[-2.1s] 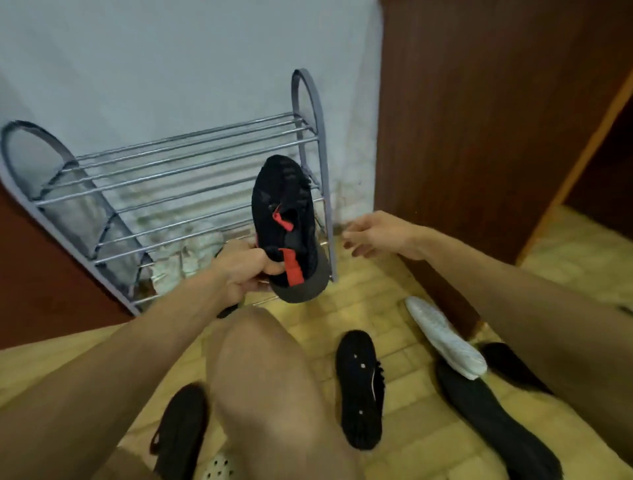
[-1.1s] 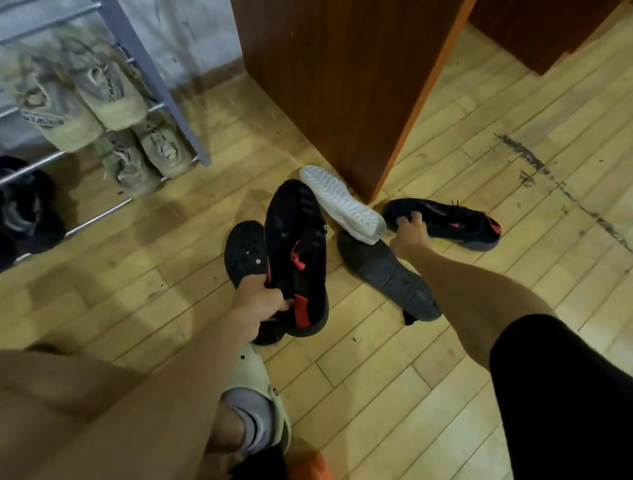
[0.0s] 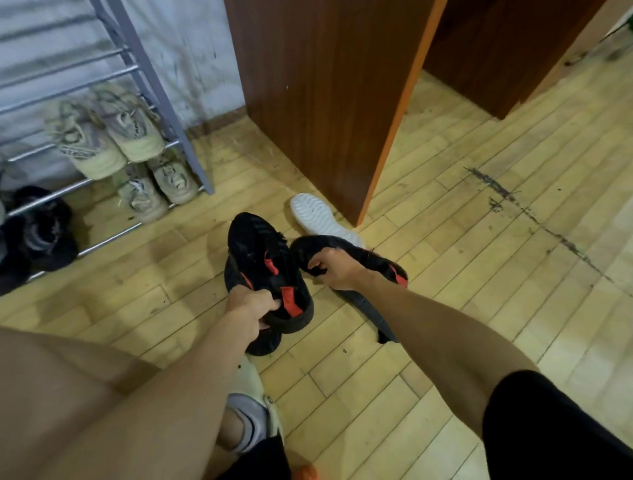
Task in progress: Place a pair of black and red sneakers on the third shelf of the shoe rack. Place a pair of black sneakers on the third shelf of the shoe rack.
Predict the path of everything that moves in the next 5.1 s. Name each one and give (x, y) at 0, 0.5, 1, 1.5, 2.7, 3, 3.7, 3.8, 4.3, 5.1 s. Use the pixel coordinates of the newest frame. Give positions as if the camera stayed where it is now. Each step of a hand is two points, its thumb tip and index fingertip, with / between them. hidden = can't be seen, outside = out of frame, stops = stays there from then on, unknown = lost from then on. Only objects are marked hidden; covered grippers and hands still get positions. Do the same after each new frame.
black and red sneaker: (269, 271) (272, 278) (260, 261) (93, 172) outside outside stops
black and red sneaker: (351, 261) (338, 280) (328, 270) (207, 159) (69, 47) (65, 43) stops
black sneaker with orange marks: (374, 315) (374, 315) (374, 315) (374, 315) (374, 315) (374, 315) (374, 315) (374, 315) (353, 308) (320, 326)
left hand: (282, 304)/(270, 293) (279, 311)/(269, 300) (270, 293)/(261, 281) (117, 225)/(95, 217) outside (31, 96)/(20, 95) (309, 289)/(307, 281) (316, 294)/(315, 284) (325, 302)/(321, 290) (283, 313)/(284, 304)
right hand: (318, 279)/(313, 270) (352, 313)/(367, 281) (349, 291)/(357, 273) (240, 193)/(239, 178) (68, 42)/(87, 52) (133, 95)/(142, 100) (359, 264)/(366, 252) (375, 285)/(383, 272) (360, 330)/(379, 312) (332, 366)/(351, 340)

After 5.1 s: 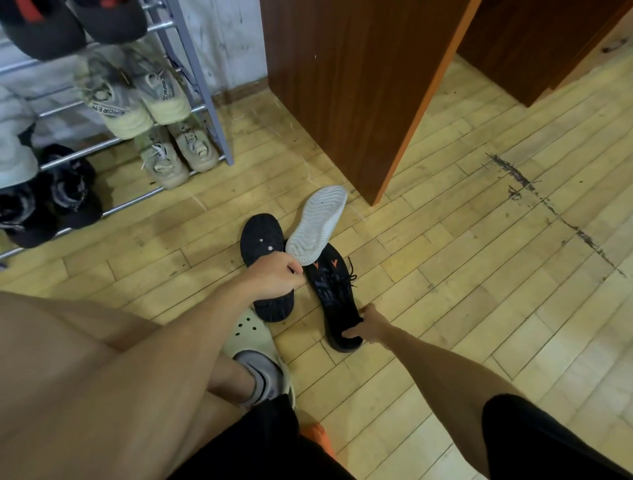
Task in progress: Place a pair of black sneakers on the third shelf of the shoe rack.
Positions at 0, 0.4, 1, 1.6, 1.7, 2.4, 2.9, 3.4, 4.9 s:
black sneaker with orange marks: (334, 297) (350, 294) (333, 168) outside outside outside outside outside outside
black sneaker with orange marks: hidden hidden hidden hidden (0, 419) (0, 419) (52, 398) (22, 406) outside
left hand: (304, 277)/(304, 270) (305, 272)/(310, 269) (315, 196)/(304, 195) outside outside outside (26, 438)/(28, 431) (21, 431)/(7, 430) outside
right hand: (343, 335)/(362, 314) (368, 330)/(373, 318) (337, 223)/(346, 216) outside outside outside outside outside/(2, 320) outside

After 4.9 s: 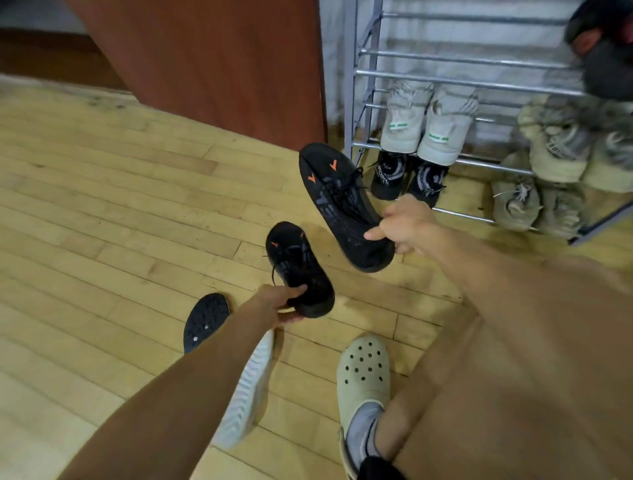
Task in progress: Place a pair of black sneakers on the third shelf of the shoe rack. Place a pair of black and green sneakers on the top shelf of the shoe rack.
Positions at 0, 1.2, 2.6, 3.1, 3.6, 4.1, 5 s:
black sneaker with orange marks: (345, 207) (521, 27) (497, 37) stops
black sneaker with orange marks: (300, 268) (436, 31) (427, 38) stops
black and green sneaker: (205, 320) (205, 320) (205, 320) (205, 353) (242, 340) (246, 341) (342, 165)
left hand: (310, 293)/(302, 297) (436, 39)/(421, 42) (202, 335)/(205, 333) (187, 410)/(168, 411) (238, 407)/(230, 384) (223, 401)/(205, 398) (315, 240)/(314, 230)
right hand: (361, 235)/(376, 226) (530, 40)/(545, 41) (260, 312)/(270, 308) (272, 330)/(274, 325) (260, 338)/(268, 331) (294, 344)/(299, 337) (359, 207)/(358, 194)

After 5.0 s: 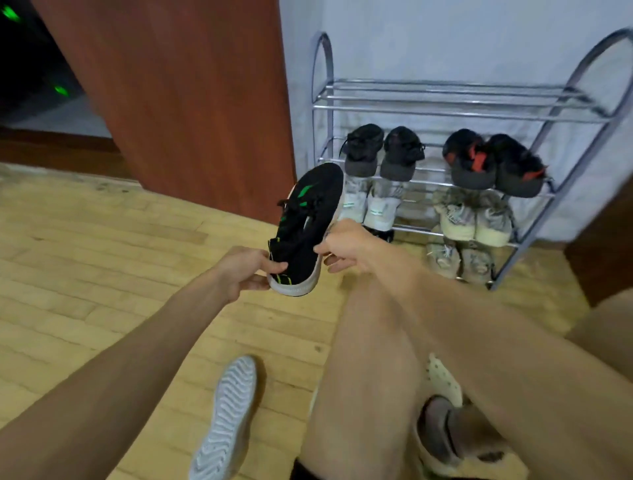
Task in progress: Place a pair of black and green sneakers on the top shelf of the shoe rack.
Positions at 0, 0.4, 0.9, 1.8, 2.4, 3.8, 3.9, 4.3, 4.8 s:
black and green sneaker: (307, 229) (426, 132) (566, 237) (517, 334) (512, 340) (595, 161) (589, 110) (510, 64) (491, 97)
black and green sneaker: hidden hidden (570, 396) (536, 398) (576, 391) outside outside (615, 53) (562, 89)
left hand: (287, 269)/(286, 265) (396, 182)/(391, 178) (555, 272)/(545, 267) (505, 367)/(494, 355) (502, 369)/(492, 358) (603, 185)/(578, 190) (598, 137)/(577, 140) (522, 75)/(504, 77) (500, 89)/(489, 100)
right hand: (314, 248)/(314, 243) (435, 169)/(427, 157) (600, 260)/(585, 254) (504, 430)/(518, 431) (543, 427)/(548, 434) outside outside (631, 87)/outside (585, 97)/(591, 96)

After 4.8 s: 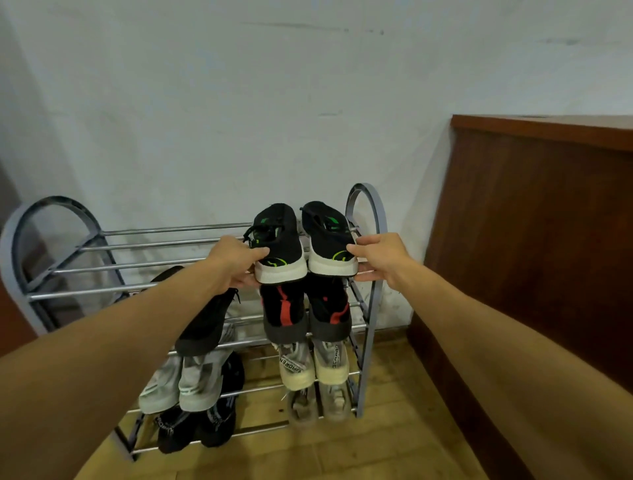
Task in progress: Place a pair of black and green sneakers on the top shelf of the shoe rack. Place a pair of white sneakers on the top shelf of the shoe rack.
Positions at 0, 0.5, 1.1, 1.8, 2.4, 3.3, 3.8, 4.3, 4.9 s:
white sneaker: outside outside outside outside outside (354, 466) outside outside outside
left hand: (268, 251)/(263, 258) (330, 330)/(324, 338) outside outside outside (344, 469)/(342, 458) outside outside outside
right hand: (346, 251)/(354, 243) (398, 330)/(391, 323) outside outside outside outside/(368, 450) outside/(72, 443) outside outside

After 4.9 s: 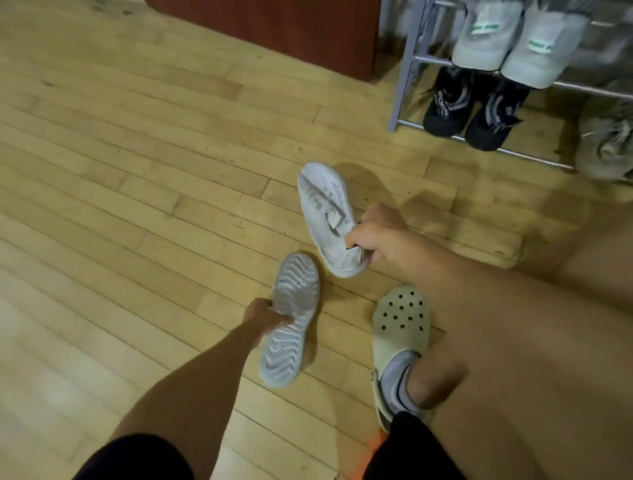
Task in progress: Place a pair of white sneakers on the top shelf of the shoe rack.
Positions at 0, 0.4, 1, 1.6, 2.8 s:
white sneaker: (331, 219) (345, 226) (359, 243) (353, 247) hidden
white sneaker: (290, 318) (278, 288) (301, 287) (306, 294) hidden
left hand: (293, 321)/(269, 304) (285, 291)/(268, 275) (307, 312)/(284, 309) (316, 318)/(310, 321) unknown
right hand: (344, 244)/(355, 234) (360, 253)/(367, 244) (382, 267)/(387, 256) (381, 271)/(382, 261) unknown

